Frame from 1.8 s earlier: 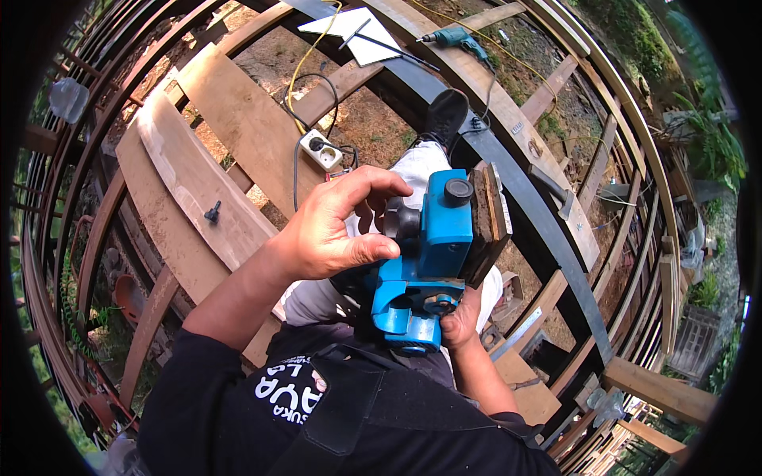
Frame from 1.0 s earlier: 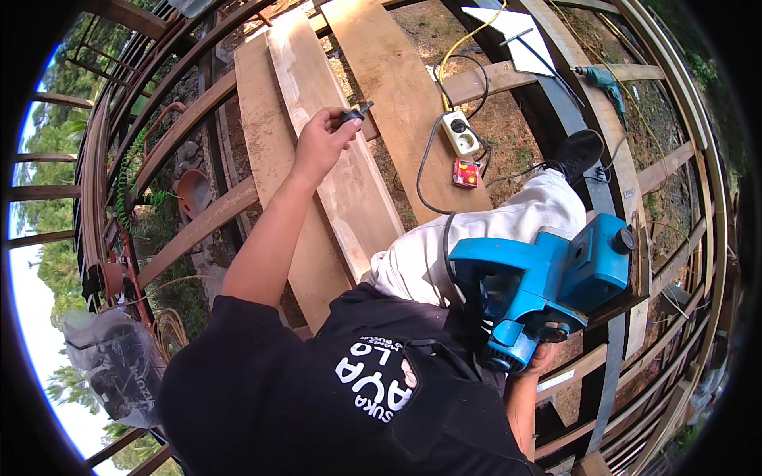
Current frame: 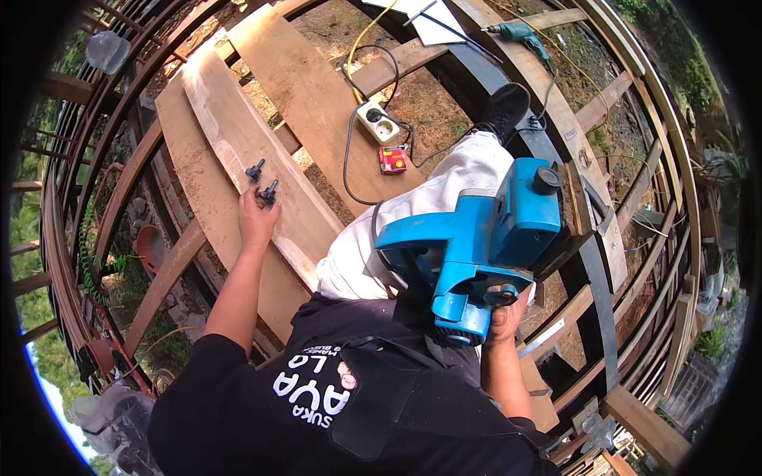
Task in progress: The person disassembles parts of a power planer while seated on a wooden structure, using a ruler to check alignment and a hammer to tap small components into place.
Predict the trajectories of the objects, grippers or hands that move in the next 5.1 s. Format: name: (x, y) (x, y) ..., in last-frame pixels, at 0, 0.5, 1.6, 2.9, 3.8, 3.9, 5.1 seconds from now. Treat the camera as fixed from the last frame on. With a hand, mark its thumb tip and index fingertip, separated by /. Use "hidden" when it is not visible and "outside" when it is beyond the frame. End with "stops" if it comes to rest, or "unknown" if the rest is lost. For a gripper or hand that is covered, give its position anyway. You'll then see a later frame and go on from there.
blue power planer: (476, 250) (470, 249) (540, 302) (535, 250) (428, 222) (420, 217) (285, 251)
rusty planer front shoe with spring cylinder: (574, 214) (545, 215) (562, 256) (571, 226) (572, 252) (566, 253) (578, 260)
left hand: (277, 205)/(258, 187) (335, 181)/(329, 152) (534, 297)/(546, 183) (533, 262)/(530, 159) (392, 178)/(415, 118) (385, 161)/(403, 105) (313, 234)/(326, 198)
right hand: (497, 320)/(517, 246) (494, 317)/(519, 238) (535, 336)/(593, 251) (550, 278)/(600, 192) (601, 293)/(571, 205) (594, 288)/(568, 212) (596, 283)/(582, 239)

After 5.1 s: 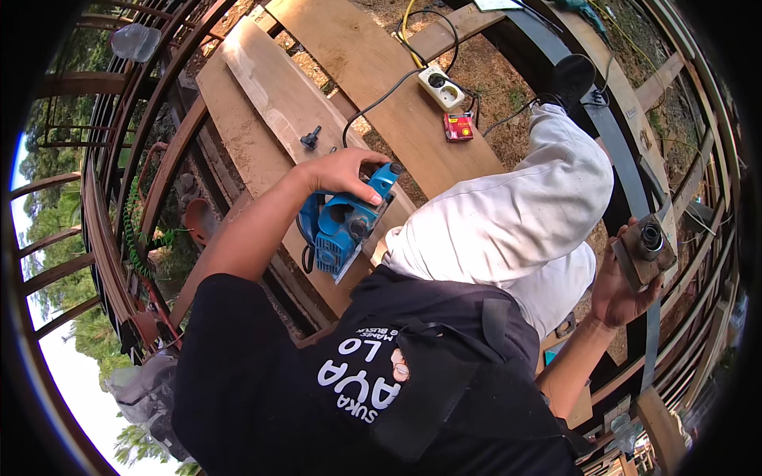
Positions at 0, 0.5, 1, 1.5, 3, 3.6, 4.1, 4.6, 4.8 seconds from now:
blue power planer: (345, 221) (365, 205) (407, 229) stops
rusty planer front shoe with spring cylinder: (644, 250) (634, 243) (631, 263) (618, 319) (578, 228) hidden hidden hidden hidden
left hand: (376, 203)/(389, 165) (381, 176)/(390, 148) (379, 108)/(378, 94) (580, 315)/(599, 247) (552, 230)/(566, 192) (516, 236)/(535, 221) (521, 232)/(537, 222) (562, 299)/(577, 300) (560, 308)/(570, 315)
right hand: (660, 278)/(649, 228) (652, 271)/(644, 221) (623, 280)/(627, 229) (597, 323)/(613, 277) (550, 360)/(553, 356) (553, 358)/(554, 359) (557, 377)/(557, 385) (554, 395)/(559, 390) (549, 411)/(557, 397)

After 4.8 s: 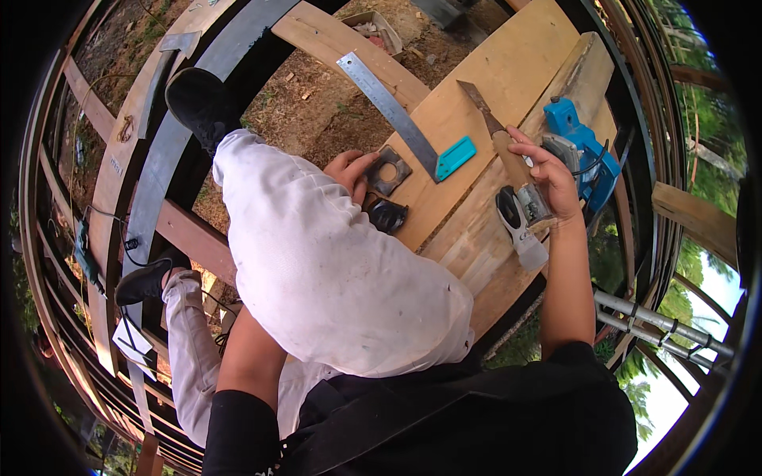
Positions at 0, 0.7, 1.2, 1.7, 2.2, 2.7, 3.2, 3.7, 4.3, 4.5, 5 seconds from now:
wooden-handled chisel: (506, 152) (552, 98) (559, 89) (576, 96) (574, 89) (571, 87) (563, 84) (556, 91) (558, 92) (560, 92) (537, 100)
square gray plate with round hole: (387, 171) (388, 172) (309, 225) (268, 289) (293, 294) (295, 289) (296, 289) (295, 291) (296, 293) (297, 294) (282, 308)
left hand: (362, 181)/(370, 155) (367, 189)/(368, 169) (307, 225)/(302, 205) (255, 290)/(255, 273) (283, 298)/(281, 282) (284, 292)/(278, 278) (283, 290)/(278, 278) (281, 291)/(282, 286) (284, 293)/(284, 284) (285, 294)/(285, 282) (267, 308)/(266, 297)
right hand: (538, 169)/(513, 148) (520, 74)/(531, 79) (530, 72)/(527, 73) (520, 69)/(518, 71) (517, 69)/(515, 72) (512, 67)/(512, 70) (505, 66)/(506, 68) (502, 75)/(509, 69) (500, 74)/(508, 69) (503, 73)/(508, 68) (499, 78)/(503, 77)

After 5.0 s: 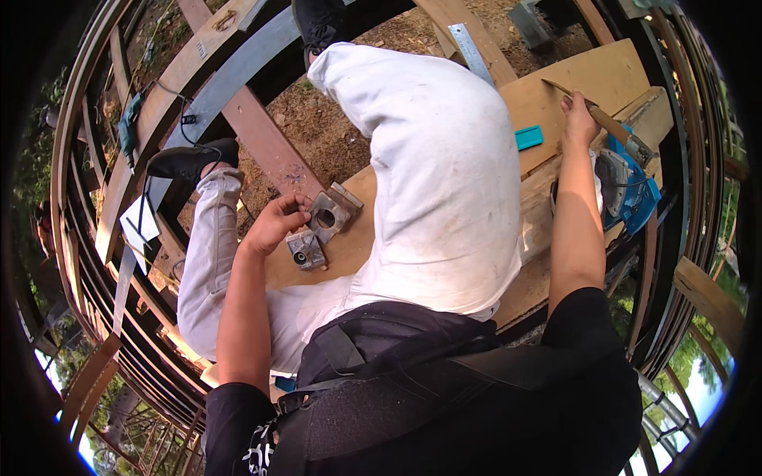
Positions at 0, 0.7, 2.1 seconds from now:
wooden-handled chisel: (604, 120) (602, 135) (584, 107)
square gray plate with round hole: (326, 218) (539, 53) (518, 115)
left hand: (307, 217)/(310, 206) (524, 42)/(517, 21) (512, 113)/(509, 98)
right hand: (577, 92)/(579, 93) (566, 119)/(568, 118) (535, 98)/(537, 97)

